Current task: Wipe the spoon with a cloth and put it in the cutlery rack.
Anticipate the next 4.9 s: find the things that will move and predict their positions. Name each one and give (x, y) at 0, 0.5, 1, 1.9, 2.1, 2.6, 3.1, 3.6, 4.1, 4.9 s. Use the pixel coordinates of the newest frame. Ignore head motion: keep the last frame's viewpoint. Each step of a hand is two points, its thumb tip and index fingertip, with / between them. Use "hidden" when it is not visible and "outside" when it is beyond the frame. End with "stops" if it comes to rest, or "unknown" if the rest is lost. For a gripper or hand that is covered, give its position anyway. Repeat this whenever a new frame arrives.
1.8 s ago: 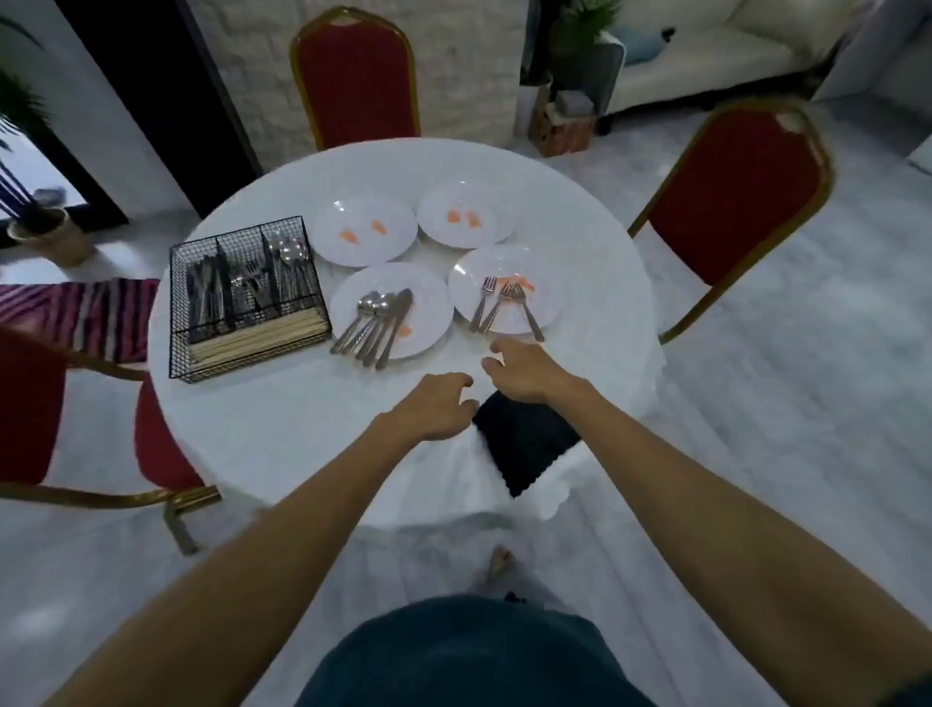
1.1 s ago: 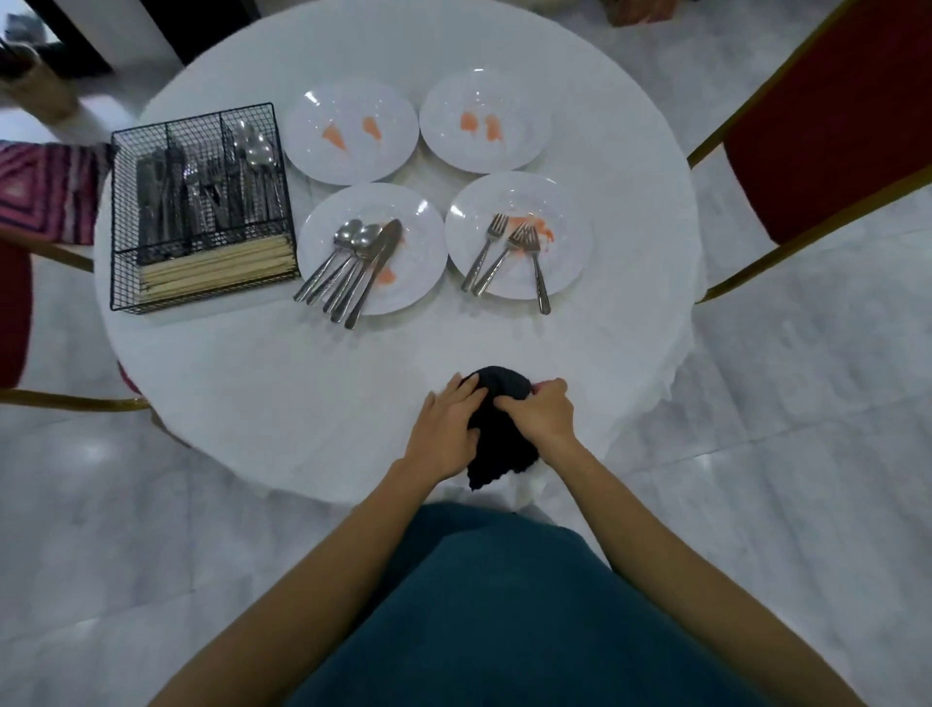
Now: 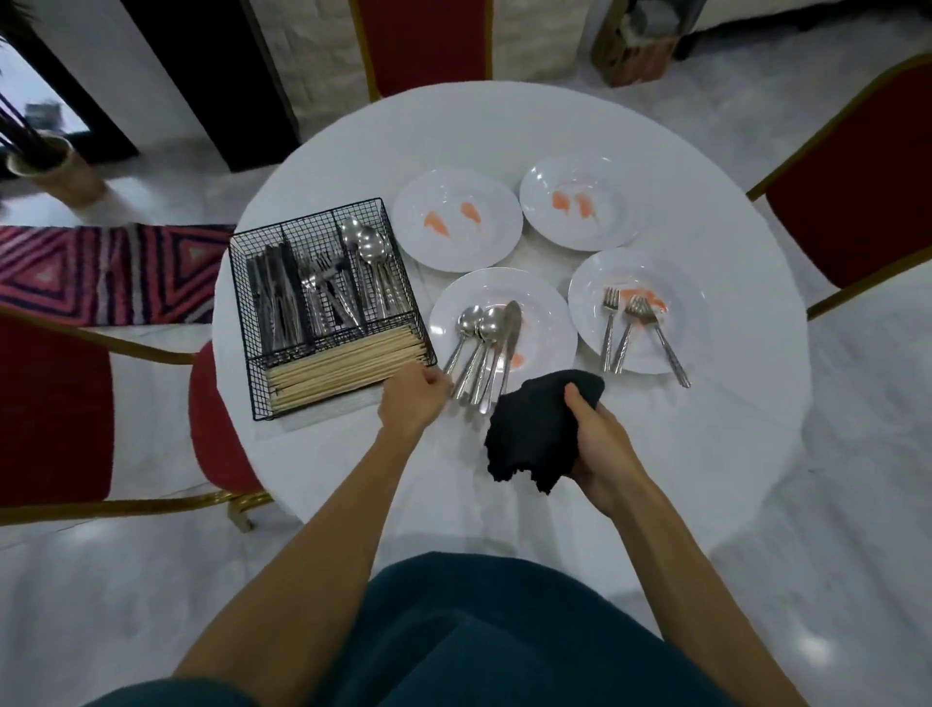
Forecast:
black cloth: (536, 429) (563, 387) (585, 362) (612, 382) (564, 383) (510, 439) (462, 421) (488, 398) (518, 414) (533, 375)
metal spoon: (457, 346) (529, 365) (594, 383) (579, 382) (566, 403) (484, 358) (433, 331) (379, 267) stops
metal spoon: (475, 350) (475, 350) (475, 350) (475, 350) (475, 350) (475, 350) (475, 350) (475, 350) (481, 342) (548, 397)
left hand: (444, 377)/(444, 391) (509, 406)/(506, 416) (577, 438)/(577, 451) (533, 411)/(534, 427) (545, 439)/(541, 455) (459, 308)/(461, 319) (424, 317)/(428, 333) (375, 277)/(373, 302) (464, 381)/(457, 374) (531, 425)/(538, 437)
right hand: (569, 388)/(552, 391) (629, 356)/(561, 352) (631, 356)/(593, 336) (622, 351)/(609, 356) (581, 368)/(572, 359) (502, 400)/(498, 398) (461, 383)/(458, 375) (484, 364)/(479, 364) (524, 377)/(514, 378) (554, 362)/(537, 360)

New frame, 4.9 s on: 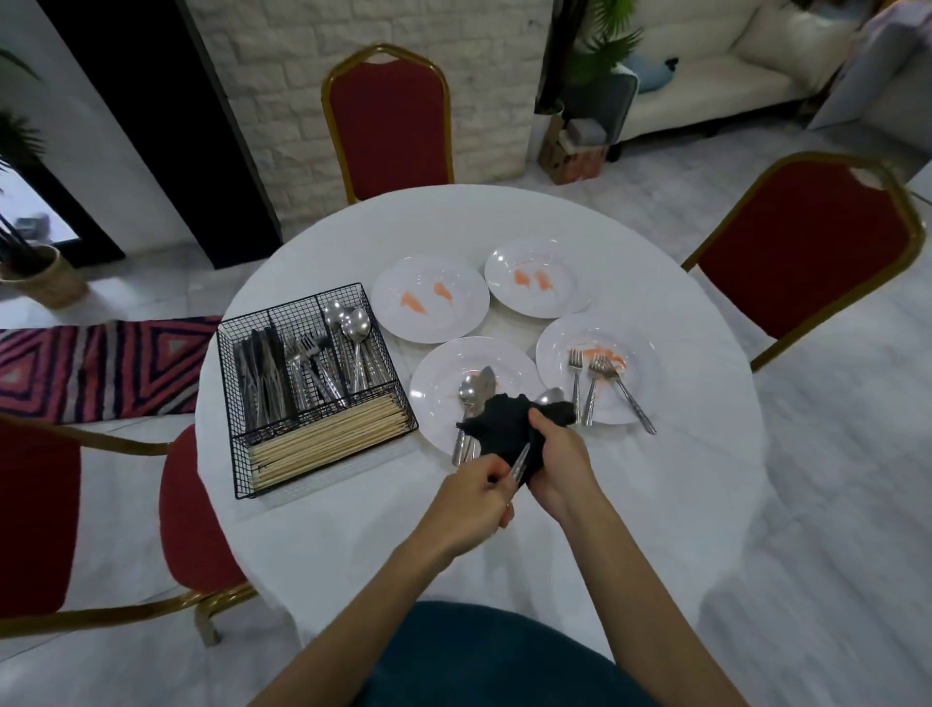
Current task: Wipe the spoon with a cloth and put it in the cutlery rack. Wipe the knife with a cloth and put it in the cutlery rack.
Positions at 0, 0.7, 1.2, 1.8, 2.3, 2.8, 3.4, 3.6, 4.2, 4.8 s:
black cloth: (510, 429) (556, 489) (516, 458) (503, 500) (490, 485) (492, 473) (503, 476) (515, 473) (512, 430) (551, 467)
metal spoon: (526, 449) (497, 451) (528, 462) (488, 446) (464, 417) (363, 343) stops
metal spoon: (465, 414) (465, 414) (465, 414) (465, 414) (465, 414) (465, 414) (466, 407) (461, 404) (517, 455) (506, 468)
left hand: (512, 475)/(519, 487) (453, 421)/(459, 437) (519, 490)/(507, 504) (464, 409)/(467, 430) (473, 434)/(476, 451) (365, 350)/(370, 359) (460, 435)/(455, 445) (445, 433)/(445, 448) (511, 468)/(513, 480) (468, 456)/(464, 472)
right hand: (528, 416)/(513, 417) (534, 479)/(533, 464) (525, 441)/(513, 440) (491, 461)/(482, 464) (480, 444)/(473, 434) (484, 441)/(483, 435) (518, 422)/(499, 443) (546, 421)/(510, 444) (521, 422)/(514, 412) (536, 461)/(528, 453)

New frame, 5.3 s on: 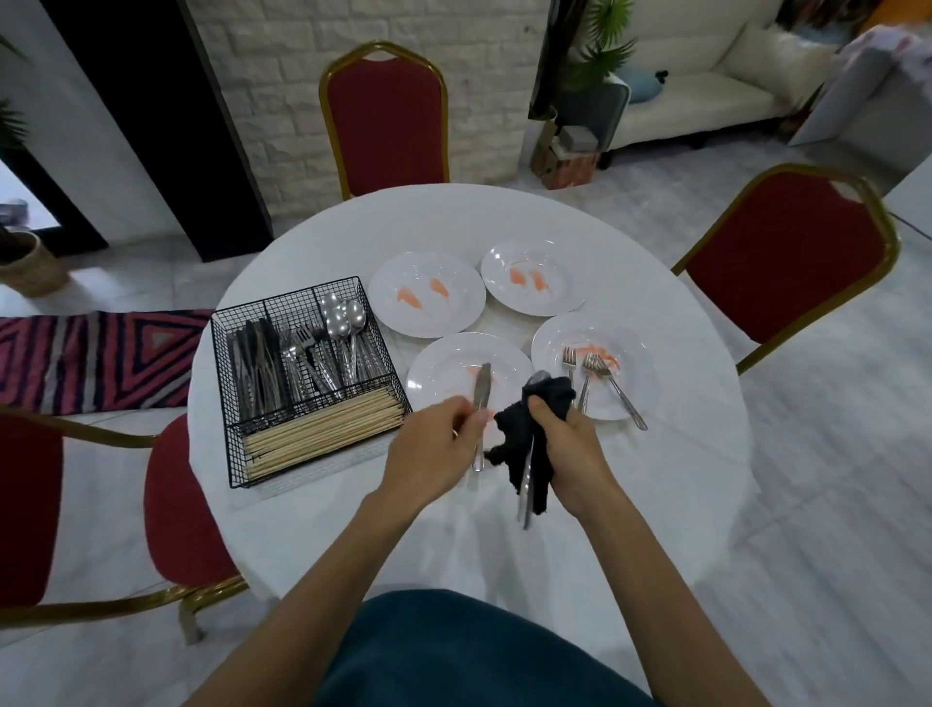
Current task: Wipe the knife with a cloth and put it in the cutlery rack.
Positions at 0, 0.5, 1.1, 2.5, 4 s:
black cloth: (529, 437) (490, 473) (465, 463) (518, 475) (523, 481)
metal spoon: (530, 452) (477, 437) (426, 402) (352, 335) (352, 335)
left hand: (487, 410)/(483, 431) (439, 374)/(444, 381) (441, 411)/(447, 424) (481, 435)/(463, 438) (452, 426)/(438, 420)
right hand: (531, 401)/(523, 403) (476, 436)/(470, 437) (454, 430)/(444, 424) (519, 437)/(509, 443) (531, 433)/(514, 446)

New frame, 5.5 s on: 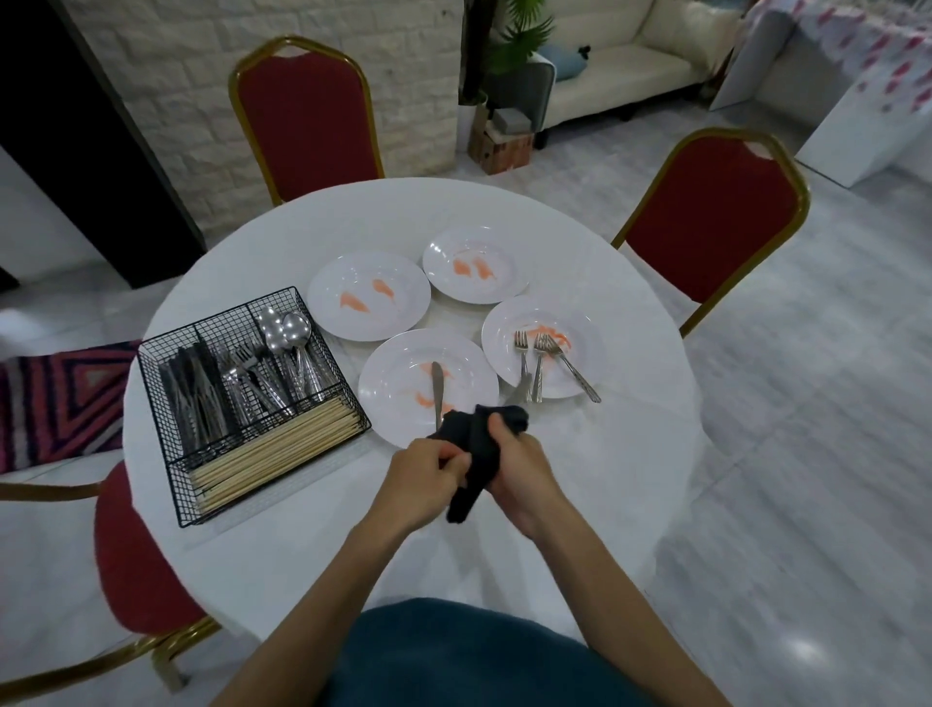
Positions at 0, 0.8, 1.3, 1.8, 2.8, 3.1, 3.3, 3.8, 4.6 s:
black cloth: (475, 449) (400, 485) (392, 474) (392, 475) (473, 477) (485, 467) (455, 439) (450, 426) (457, 457)
metal table knife: (498, 420) (373, 417) (314, 400) (188, 371) (206, 387) hidden hidden hidden hidden
metal table knife: (438, 401) (438, 401) (438, 401) (438, 401) (434, 405) (437, 405) (459, 423) (458, 413) (465, 448)
left hand: (466, 453)/(473, 474) (372, 403)/(384, 421) (356, 416)/(364, 427) (201, 390)/(211, 402) (438, 433)/(426, 439) (417, 434)/(421, 442) (451, 447)/(454, 457) (447, 442)/(452, 452) (398, 417)/(410, 436)
right hand: (495, 423)/(474, 430) (390, 442)/(382, 450) (377, 441)/(366, 447) (380, 442)/(371, 447) (477, 428)/(468, 436) (515, 425)/(486, 437) (469, 418)/(445, 430) (456, 402)/(450, 403) (453, 418)/(443, 425)

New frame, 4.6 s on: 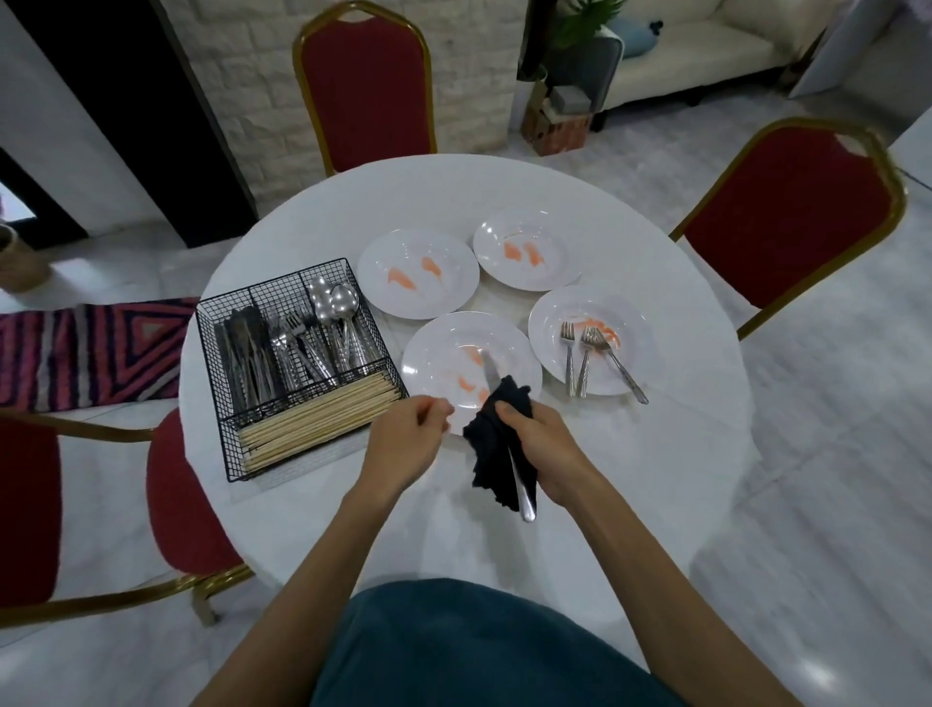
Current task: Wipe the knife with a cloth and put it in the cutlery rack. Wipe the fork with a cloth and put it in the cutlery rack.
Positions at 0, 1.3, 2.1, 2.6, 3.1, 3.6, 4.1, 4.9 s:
black cloth: (499, 445) (390, 457) (440, 446) (551, 446) (661, 458) (622, 414) (641, 389) (575, 453)
metal table knife: (510, 437) (237, 363) (248, 348) hidden hidden hidden hidden hidden
metal fork: (568, 359) (568, 359) (568, 359) (568, 359) (583, 353) (618, 378) (641, 407) (563, 438)
left hand: (445, 399)/(454, 419) (255, 375)/(263, 381) (323, 377)/(327, 368) (493, 404)/(502, 402) (584, 376)/(578, 396) (608, 404)/(608, 424) (636, 422)/(643, 444) (517, 420)/(529, 435)
right hand: (498, 405)/(488, 412) (376, 418)/(372, 429) (438, 404)/(433, 411) (586, 401)/(554, 416) (676, 426)/(652, 431) (634, 381)/(608, 393) (650, 371)/(643, 373) (561, 421)/(552, 432)

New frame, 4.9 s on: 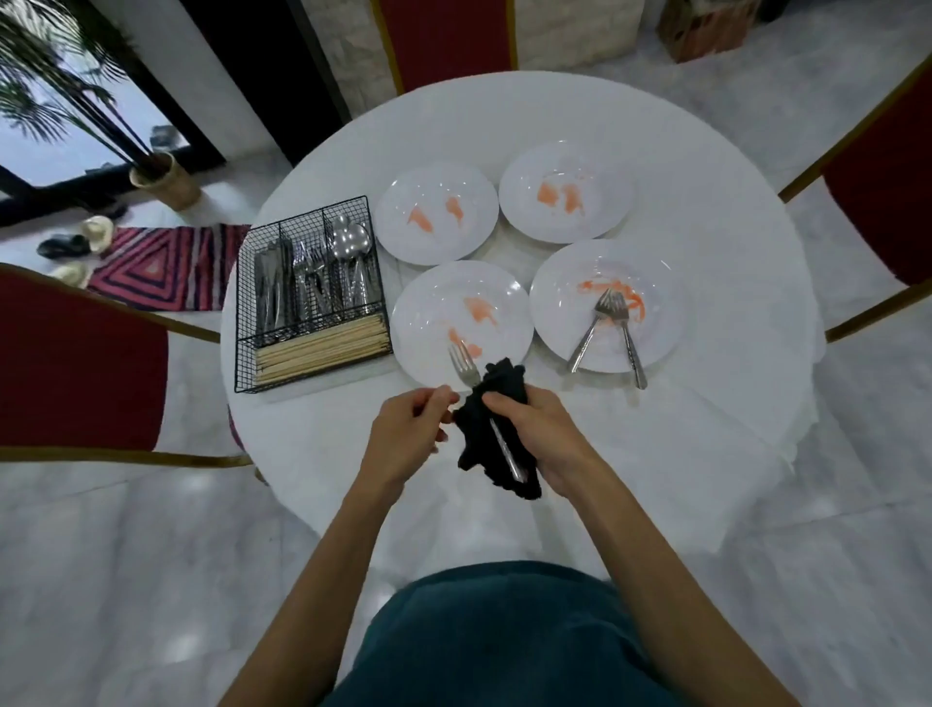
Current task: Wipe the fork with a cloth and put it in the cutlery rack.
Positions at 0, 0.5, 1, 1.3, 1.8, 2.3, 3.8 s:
black cloth: (495, 430) (386, 434) (328, 404) (330, 397) (358, 390) (445, 402) (579, 388)
metal fork: (488, 413) (360, 391) (306, 342) (292, 307) (312, 286) (317, 280) (317, 280)
metal fork: (588, 332) (588, 332) (588, 332) (588, 332) (588, 332) (588, 332) (563, 406)
left hand: (443, 386)/(459, 402) (346, 364)/(356, 381) (319, 353)/(325, 371) (299, 310)/(305, 322) (310, 295)/(311, 293) (410, 343)/(422, 338) (551, 424)/(558, 450)
right hand: (487, 395)/(478, 403) (368, 403)/(368, 405) (320, 372)/(324, 372) (326, 361)/(328, 365) (360, 353)/(357, 359) (459, 364)/(450, 370) (592, 366)/(589, 365)

